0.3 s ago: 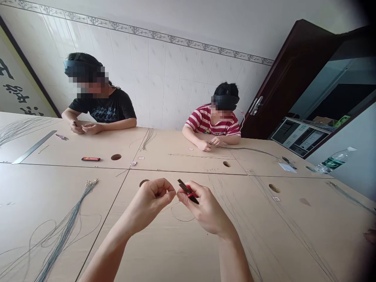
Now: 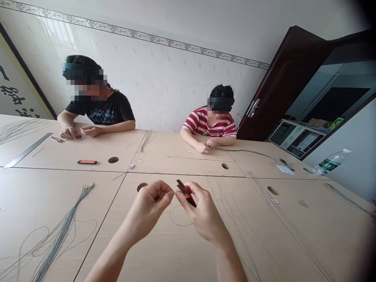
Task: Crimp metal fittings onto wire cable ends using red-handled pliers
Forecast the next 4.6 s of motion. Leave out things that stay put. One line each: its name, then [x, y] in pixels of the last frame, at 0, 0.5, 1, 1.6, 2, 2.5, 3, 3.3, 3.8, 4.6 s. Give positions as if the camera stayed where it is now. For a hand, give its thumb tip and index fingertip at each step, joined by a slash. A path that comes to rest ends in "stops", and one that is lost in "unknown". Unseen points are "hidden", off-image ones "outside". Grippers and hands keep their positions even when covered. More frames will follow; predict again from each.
red-handled pliers: [187, 194] [187, 193] [193, 191] [188, 193] [186, 194] [186, 194] [189, 192] [193, 193] [194, 192] [196, 195]
thin looped wire cable: [179, 225] [178, 225] [180, 226] [175, 222] [173, 217] [173, 219] [174, 222] [176, 226] [178, 225] [180, 224]
left hand: [174, 191]/[170, 202] [174, 186]/[172, 196] [175, 186]/[173, 196] [172, 186]/[172, 191] [172, 185]/[170, 192] [172, 183]/[170, 192] [172, 181]/[168, 192] [172, 181]/[169, 193] [174, 184]/[172, 195] [175, 183]/[173, 193]
right hand: [178, 192]/[182, 199] [178, 191]/[183, 199] [182, 187]/[184, 192] [179, 183]/[177, 194] [176, 185]/[175, 198] [175, 185]/[176, 199] [179, 184]/[176, 193] [182, 184]/[178, 191] [183, 184]/[183, 194] [184, 184]/[185, 197]

